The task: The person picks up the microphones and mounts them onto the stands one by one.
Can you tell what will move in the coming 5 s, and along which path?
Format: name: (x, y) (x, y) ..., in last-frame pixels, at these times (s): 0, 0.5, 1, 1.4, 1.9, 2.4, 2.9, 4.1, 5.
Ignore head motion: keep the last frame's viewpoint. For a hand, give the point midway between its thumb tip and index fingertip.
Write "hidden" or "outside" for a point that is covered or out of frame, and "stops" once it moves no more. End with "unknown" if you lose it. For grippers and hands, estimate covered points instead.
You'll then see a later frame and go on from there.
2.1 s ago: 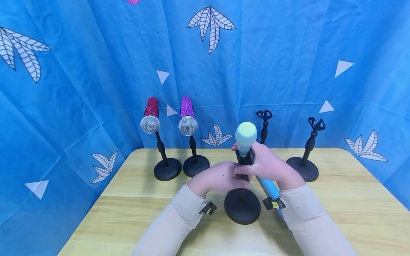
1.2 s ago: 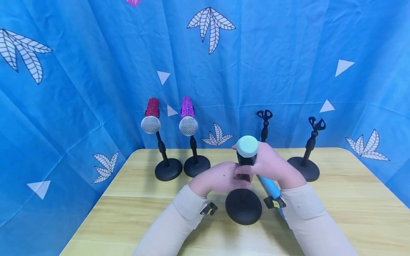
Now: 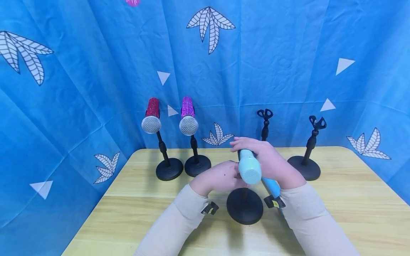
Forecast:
mint green microphone: (249, 165) (248, 166) (246, 171) (248, 168) (239, 154) (232, 145) stops
black microphone stand: (245, 191) (245, 192) (245, 203) (244, 199) (239, 182) (231, 173) stops
left hand: (249, 182) (248, 180) (245, 178) (246, 177) (239, 166) (230, 161) (232, 162) (229, 154) (228, 153)
right hand: (231, 161) (232, 163) (230, 164) (231, 162) (234, 149) (238, 177) (230, 196) (233, 193) (232, 193)

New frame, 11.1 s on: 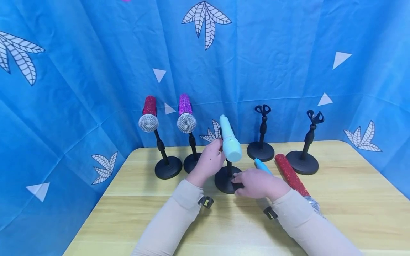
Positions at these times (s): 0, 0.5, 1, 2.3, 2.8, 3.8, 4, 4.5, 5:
mint green microphone: (230, 139) (231, 140) (231, 140) (228, 127) stops
left hand: (226, 147) (225, 149) (225, 148) (222, 137) stops
right hand: (233, 188) (229, 157) (224, 152) (222, 157) stops

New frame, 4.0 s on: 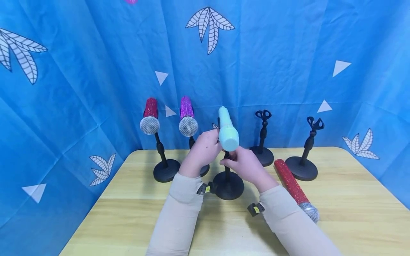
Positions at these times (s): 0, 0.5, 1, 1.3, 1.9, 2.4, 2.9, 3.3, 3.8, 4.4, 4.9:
mint green microphone: (227, 130) (227, 130) (227, 130) (227, 130) (227, 130) (227, 130) (222, 130) (227, 130) (228, 130) (231, 130) (240, 126)
black microphone stand: (227, 167) (227, 167) (227, 167) (227, 167) (226, 167) (226, 167) (226, 166) (226, 168) (227, 168) (228, 167) (235, 163)
left hand: (222, 140) (222, 140) (222, 140) (222, 141) (222, 141) (222, 141) (226, 142) (221, 141) (222, 141) (227, 145) (234, 169)
right hand: (222, 160) (223, 158) (222, 158) (223, 161) (223, 158) (221, 159) (222, 161) (221, 161) (222, 162) (224, 163) (234, 161)

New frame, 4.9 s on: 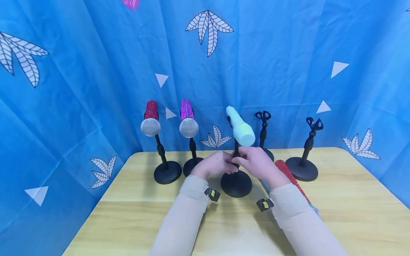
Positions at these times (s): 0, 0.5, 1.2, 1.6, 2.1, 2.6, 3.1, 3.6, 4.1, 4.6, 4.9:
mint green microphone: (240, 127) (237, 127) (235, 130) (225, 119) (221, 114) stops
black microphone stand: (236, 164) (236, 162) (235, 164) (227, 151) (224, 147) stops
blue microphone: (267, 188) (267, 188) (267, 188) (267, 188) (267, 188) (267, 188) (267, 188) (267, 188) (267, 188) (303, 210) (295, 213)
left hand: (235, 170) (238, 169) (230, 201) (224, 184) (221, 180) (221, 179) (223, 180) (225, 182) (230, 177) (235, 174) (241, 171)
right hand: (234, 162) (235, 162) (236, 198) (231, 189) (227, 179) (227, 178) (231, 177) (233, 179) (260, 178) (269, 191) (267, 190)

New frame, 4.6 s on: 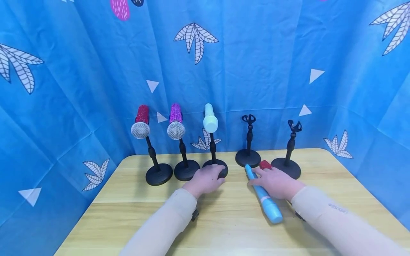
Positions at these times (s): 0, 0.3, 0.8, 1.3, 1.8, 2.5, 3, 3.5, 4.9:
blue microphone: (265, 196) (256, 198) (272, 170) (277, 156) (275, 155) (274, 155) (275, 142) (259, 125) (249, 125)
black microphone stand: (249, 140) (249, 140) (249, 140) (250, 140) (252, 144) (248, 158) (243, 172) (242, 181) (243, 182)
left hand: (223, 174) (229, 171) (240, 152) (249, 134) (253, 135) (251, 151) (247, 168) (245, 176) (246, 177)
right hand: (254, 189) (252, 188) (258, 174) (266, 166) (265, 165) (265, 165) (260, 154) (245, 138) (232, 152)

